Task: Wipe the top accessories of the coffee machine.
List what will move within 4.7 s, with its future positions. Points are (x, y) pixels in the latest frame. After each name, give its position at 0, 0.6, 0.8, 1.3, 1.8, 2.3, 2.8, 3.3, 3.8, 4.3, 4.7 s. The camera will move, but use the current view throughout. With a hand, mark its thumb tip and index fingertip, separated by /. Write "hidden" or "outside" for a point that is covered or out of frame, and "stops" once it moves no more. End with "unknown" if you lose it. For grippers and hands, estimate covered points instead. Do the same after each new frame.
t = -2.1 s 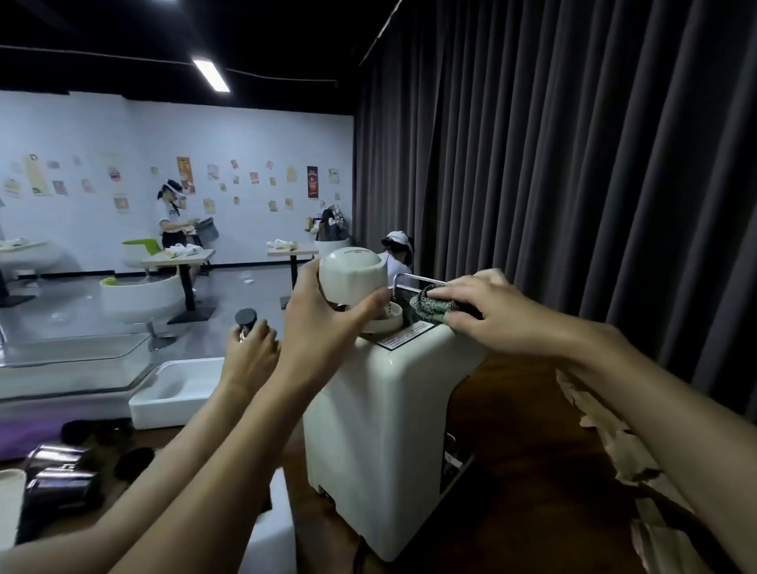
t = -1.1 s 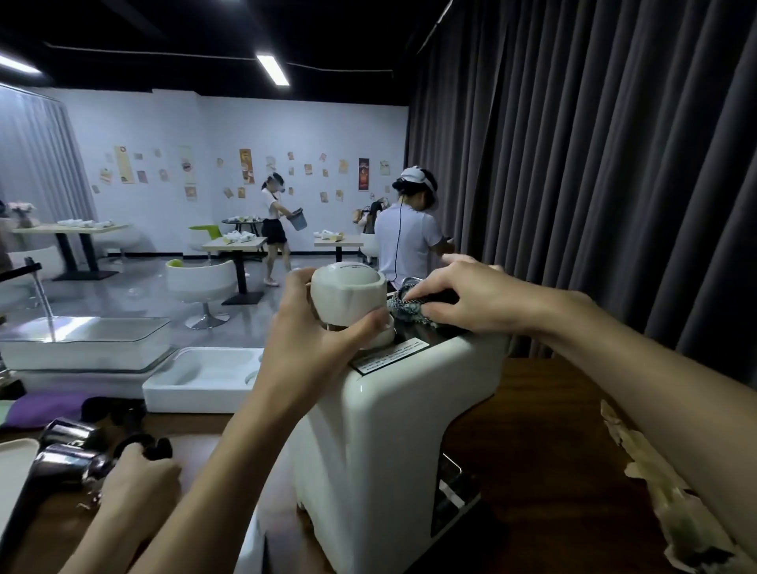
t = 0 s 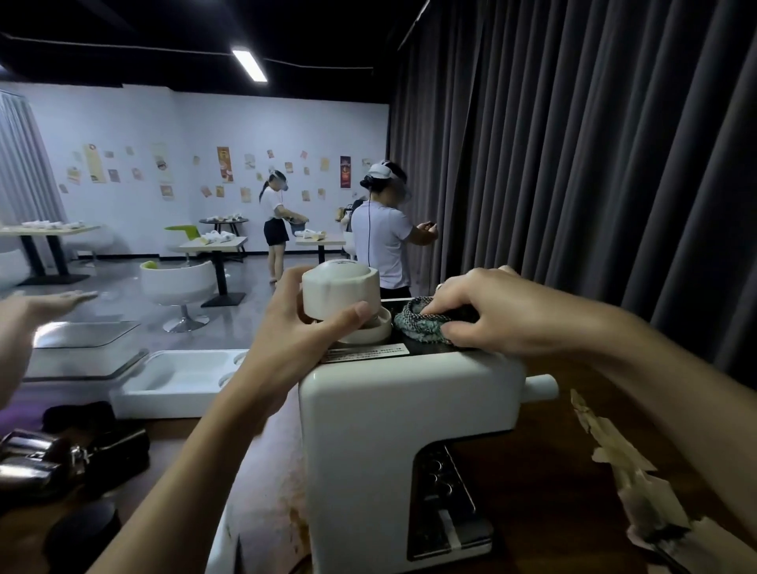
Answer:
round white cap: (341, 292) (353, 299) (357, 300) (356, 302) (355, 303) (352, 304) stops
left hand: (366, 308)/(336, 273) (374, 327)/(351, 285) (379, 328)/(361, 275) (364, 327)/(348, 279) (362, 326)/(346, 281) (360, 327)/(347, 287) (364, 329)/(346, 279) (361, 348)/(346, 287) (359, 349)/(348, 291) (360, 356)/(348, 285) (361, 357)/(350, 289)
right hand: (433, 321)/(408, 306) (408, 305)/(392, 295) (409, 312)/(395, 296) (358, 300)/(348, 264) (360, 287)/(354, 264) (349, 282)/(354, 254) (349, 275)/(355, 256) (353, 270)/(353, 264) (345, 304)/(350, 256) (339, 309)/(348, 268) (336, 312)/(345, 274)

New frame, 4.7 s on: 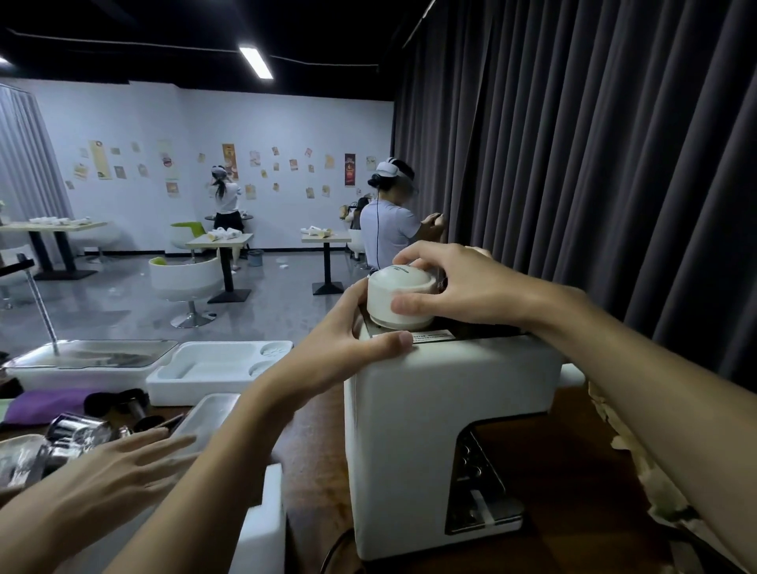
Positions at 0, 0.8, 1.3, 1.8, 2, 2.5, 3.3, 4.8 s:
green cleaning cloth: hidden (462, 300) (446, 296) (466, 320) (454, 302) (459, 288) (465, 308) (457, 302)
left hand: (412, 340)/(392, 279) (433, 367)/(388, 260) (429, 366)/(386, 261) (428, 364)/(376, 267) (423, 361)/(389, 275) (418, 361)/(389, 282) (419, 359)/(393, 285) (360, 396)/(382, 294)
right hand: (386, 299)/(390, 265) (447, 305)/(452, 304) (443, 291)/(434, 294) (474, 324)/(458, 318) (459, 304)/(444, 300) (445, 297)/(429, 288) (459, 309)/(438, 300) (452, 306)/(428, 300)

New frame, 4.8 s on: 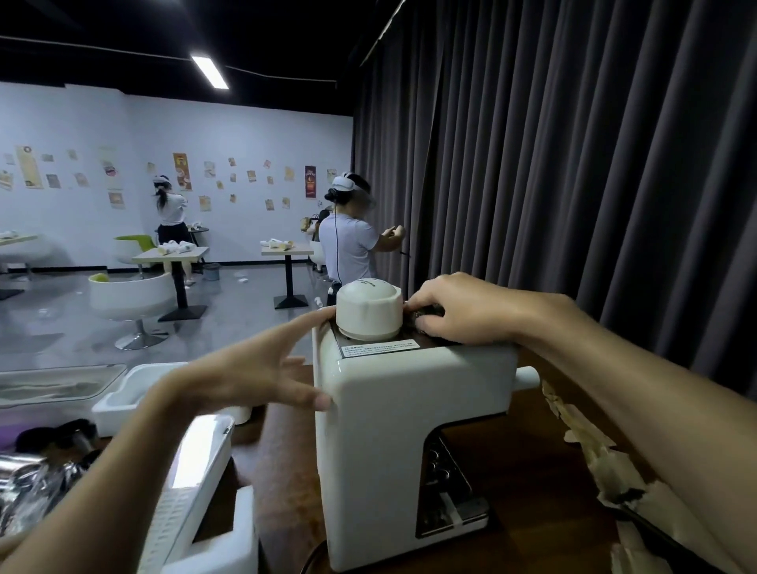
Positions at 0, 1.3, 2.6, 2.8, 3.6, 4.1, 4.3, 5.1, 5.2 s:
white espresso machine: (403, 430) (433, 452) (422, 445) (422, 445) (436, 451) (451, 463) (460, 477) stops
green cleaning cloth: (422, 314) (503, 362) (386, 326) (387, 325) (395, 338) (356, 332) (353, 339) (394, 372) (393, 369)
left hand: (334, 410)/(351, 308) (472, 408)/(391, 324) (376, 328)/(408, 317) (382, 324)/(408, 316) (389, 343)/(402, 323) (357, 336)/(355, 348) (356, 343)/(362, 339) (394, 377)/(392, 363) (391, 375)/(390, 358)
right hand: (418, 318)/(395, 313) (489, 364)/(471, 343) (446, 336)/(438, 284) (445, 337)/(440, 282) (511, 418)/(475, 328) (443, 423)/(444, 317) (406, 442)/(436, 343) (431, 454)/(462, 331) (431, 454)/(464, 336)

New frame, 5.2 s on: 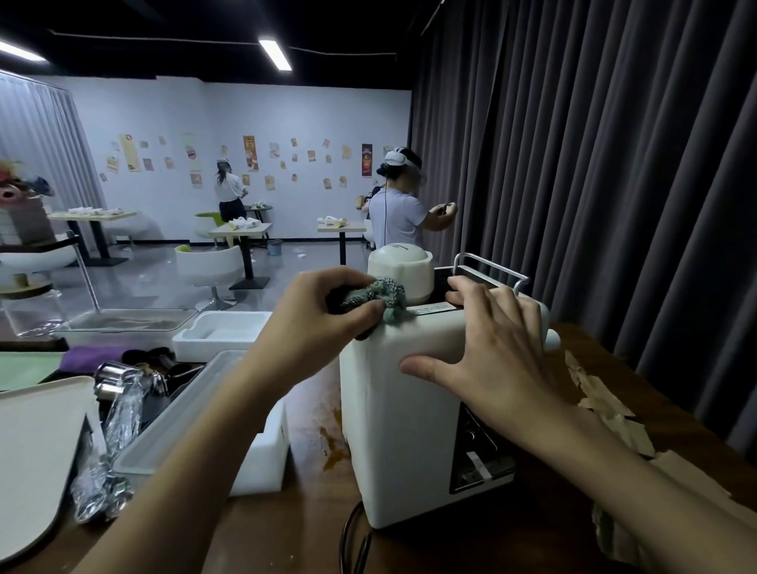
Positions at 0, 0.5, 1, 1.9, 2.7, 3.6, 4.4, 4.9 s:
white espresso machine: (426, 389) (426, 389) (426, 369) (417, 371) (405, 365) (405, 365) (415, 366) (415, 365)
green cleaning cloth: (380, 299) (348, 265) (351, 256) (388, 289) (426, 290) (448, 305) (501, 295) (521, 287)
left hand: (377, 303)/(378, 291) (355, 269)/(360, 260) (355, 263)/(360, 254) (410, 282)/(377, 274) (398, 293)/(399, 249) (401, 296)/(392, 247) (427, 281)/(401, 243) (458, 302)/(430, 275)
right hand: (399, 362)/(444, 276) (418, 367)/(442, 286) (402, 350)/(434, 286) (378, 332)/(403, 272) (412, 293)/(414, 269) (473, 334)/(453, 306) (497, 318)/(500, 280) (516, 298)/(517, 268)

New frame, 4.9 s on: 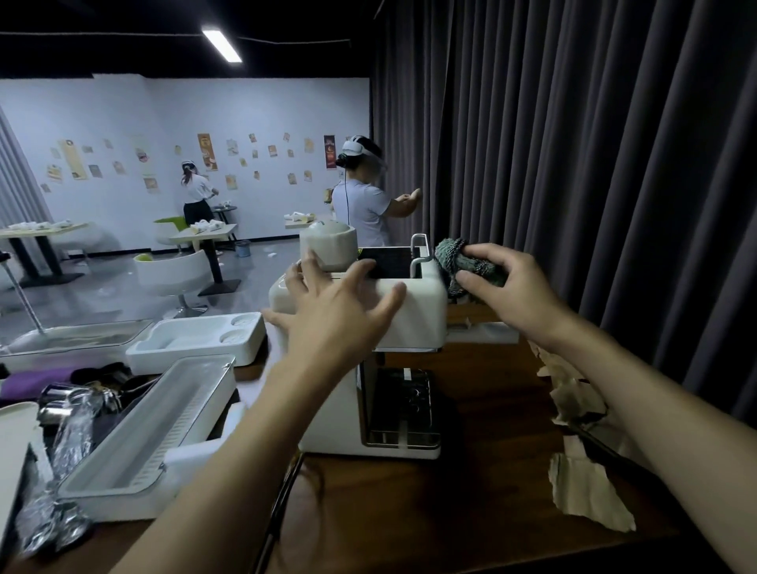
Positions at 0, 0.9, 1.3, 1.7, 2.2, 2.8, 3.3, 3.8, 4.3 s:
green cleaning cloth: (464, 265) (436, 245) (443, 248) (438, 264) (441, 274) (433, 287) (391, 298) (331, 306) (388, 305)
left hand: (401, 286)/(375, 261) (404, 303)/(371, 270) (403, 311)/(373, 271) (342, 296)/(334, 262) (343, 309)/(344, 275) (343, 273)/(342, 271) (320, 262)/(320, 281) (308, 261)/(322, 273) (309, 261)/(321, 272)
right hand: (459, 276)/(459, 247) (423, 251)/(421, 229) (432, 254)/(435, 229) (425, 274)/(431, 246) (428, 282)/(435, 253) (433, 302)/(438, 259) (407, 314)/(395, 293) (347, 325)/(334, 309) (380, 315)/(396, 295)

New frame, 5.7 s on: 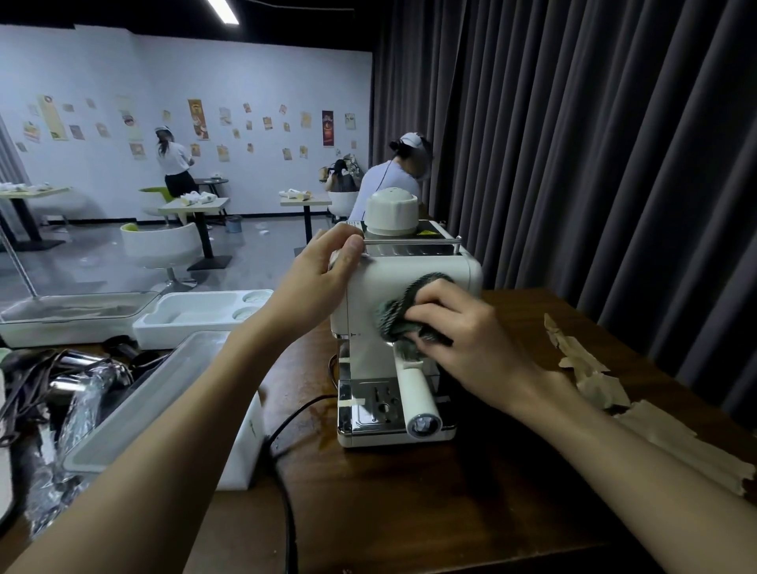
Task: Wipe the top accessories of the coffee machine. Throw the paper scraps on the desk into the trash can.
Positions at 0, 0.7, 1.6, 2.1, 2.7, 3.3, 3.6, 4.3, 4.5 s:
green cleaning cloth: (412, 312) (465, 373) (401, 409) (376, 413) (444, 435) (474, 480) (458, 472) stops
left hand: (361, 240)/(372, 252) (361, 405)/(352, 379) (358, 436)/(345, 397) (341, 439)/(341, 397) (420, 441)/(422, 426) (483, 491)/(482, 476) outside outside outside
right hand: (416, 334)/(409, 314) (462, 382)/(461, 361) (375, 425)/(381, 409) (362, 433)/(367, 411) (432, 440)/(427, 413) (517, 498)/(507, 464) outside/(622, 564) outside outside

